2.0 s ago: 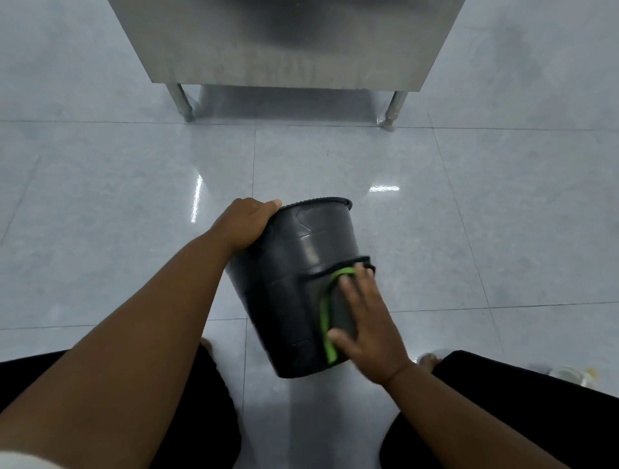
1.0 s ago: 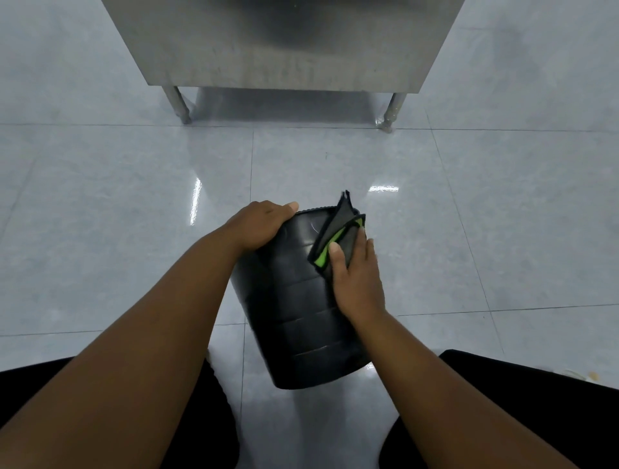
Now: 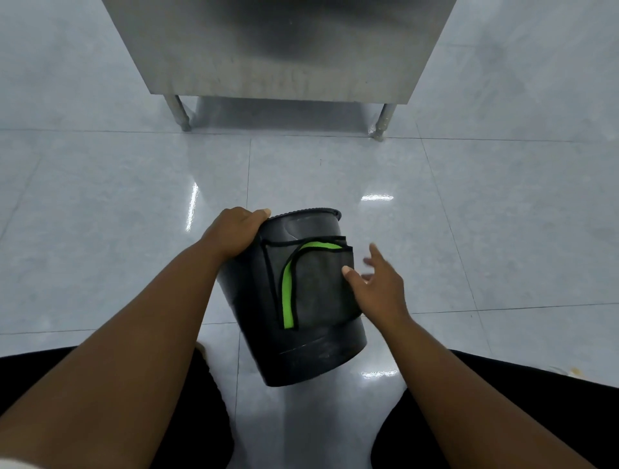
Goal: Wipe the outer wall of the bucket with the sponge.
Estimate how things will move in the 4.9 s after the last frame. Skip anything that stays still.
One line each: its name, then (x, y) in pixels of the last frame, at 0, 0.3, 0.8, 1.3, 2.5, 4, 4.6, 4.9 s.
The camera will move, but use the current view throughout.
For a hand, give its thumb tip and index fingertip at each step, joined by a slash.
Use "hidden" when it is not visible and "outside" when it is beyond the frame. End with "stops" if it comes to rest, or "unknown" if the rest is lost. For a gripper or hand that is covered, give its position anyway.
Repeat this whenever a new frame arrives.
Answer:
black plastic bucket: (292, 296) (291, 296) (282, 288) (291, 291) (281, 291) (269, 303) (274, 294) (269, 292)
grey and green sponge cloth: (311, 282) (320, 280) (327, 232) (299, 247) (284, 251) (223, 309) (223, 305) (320, 286)
left hand: (268, 208)/(249, 236) (265, 208)/(245, 232) (266, 196)/(253, 226) (276, 199)/(270, 230) (255, 201)/(252, 237) (258, 197)/(252, 234) (247, 206)/(227, 236) (253, 204)/(229, 238)
right hand: (346, 265)/(369, 245) (356, 259)/(358, 265) (299, 261)/(304, 250) (245, 258)/(297, 219) (274, 272)/(279, 225) (231, 353)/(214, 300) (231, 352)/(216, 311) (302, 308)/(316, 259)

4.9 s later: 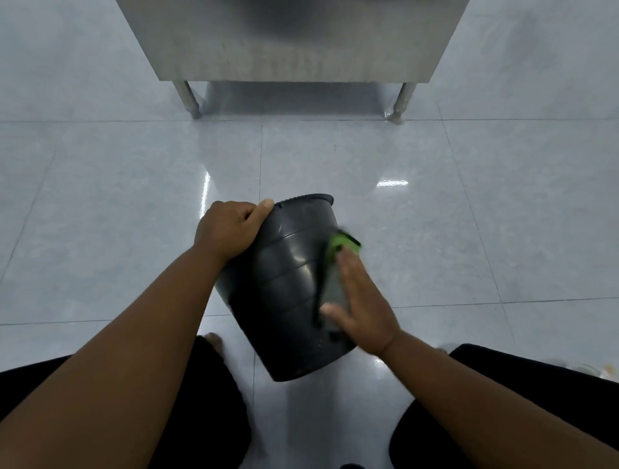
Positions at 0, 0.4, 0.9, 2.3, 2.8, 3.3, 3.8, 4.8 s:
black plastic bucket: (285, 286) (289, 289) (311, 284) (281, 300) (276, 303) (279, 298) (295, 280) (290, 290)
grey and green sponge cloth: (339, 280) (274, 337) (352, 244) (290, 251) (330, 256) (256, 347) (340, 261) (264, 257)
left hand: (267, 195)/(244, 231) (269, 197)/(240, 232) (279, 191)/(267, 228) (267, 196)/(239, 227) (262, 210)/(237, 246) (261, 211)/(246, 249) (252, 196)/(244, 232) (273, 169)/(283, 222)
right hand: (320, 303)/(333, 251) (282, 386)/(254, 346) (348, 234)/(362, 213) (281, 271)/(292, 219) (324, 250)/(328, 234) (259, 389)/(238, 334) (321, 271)/(348, 238) (244, 283)/(261, 227)

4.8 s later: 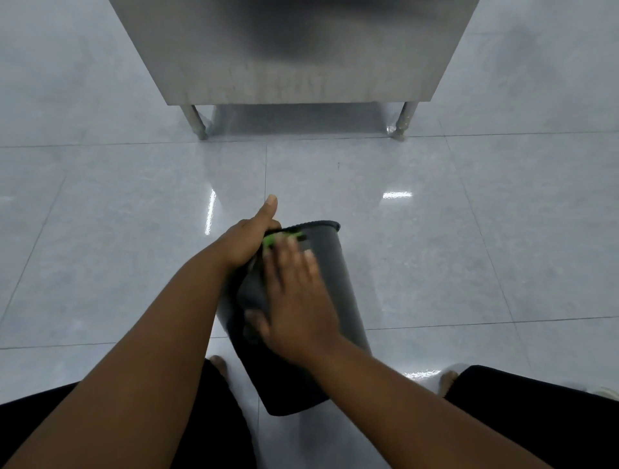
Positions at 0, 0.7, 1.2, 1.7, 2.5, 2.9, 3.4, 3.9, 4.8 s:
black plastic bucket: (295, 315) (300, 316) (300, 305) (303, 304) (300, 314) (299, 308) (303, 315) (308, 316) (302, 313)
grey and green sponge cloth: (269, 280) (270, 289) (369, 306) (251, 325) (346, 271) (283, 343) (331, 285) (332, 268) (359, 309)
left hand: (278, 194)/(287, 244) (285, 221)/(282, 247) (261, 218)/(264, 256) (280, 201)/(280, 234) (276, 216)/(260, 252) (265, 223)/(249, 254) (247, 237)/(253, 257) (276, 223)/(261, 255) (256, 235)/(245, 256)
right hand: (249, 308)/(266, 250) (264, 330)/(263, 273) (352, 290)/(357, 263) (263, 361)/(237, 322) (344, 254)/(350, 249) (285, 371)/(268, 322) (313, 297)/(342, 252) (318, 277)/(334, 233) (346, 309)/(360, 273)

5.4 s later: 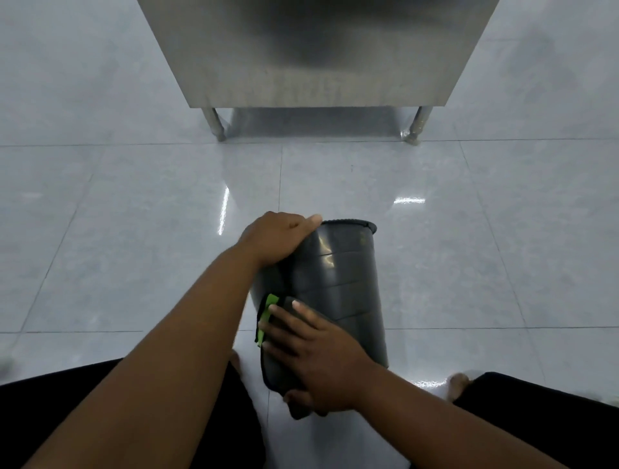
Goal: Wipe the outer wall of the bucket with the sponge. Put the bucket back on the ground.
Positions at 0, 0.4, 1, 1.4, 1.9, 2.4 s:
black plastic bucket: (321, 305) (310, 306) (317, 304) (321, 304) (330, 306) (337, 310)
grey and green sponge cloth: (282, 353) (340, 294) (290, 293) (372, 269) (417, 210) (411, 251)
left hand: (315, 215)/(292, 245) (291, 212)/(266, 241) (294, 214)/(279, 247) (301, 213)/(285, 245) (332, 221)/(291, 244) (274, 230)/(258, 224)
right hand: (287, 387)/(270, 335) (328, 309)/(351, 263) (295, 315)/(283, 267) (369, 250)/(369, 255) (436, 186)/(410, 196) (418, 257)/(401, 248)

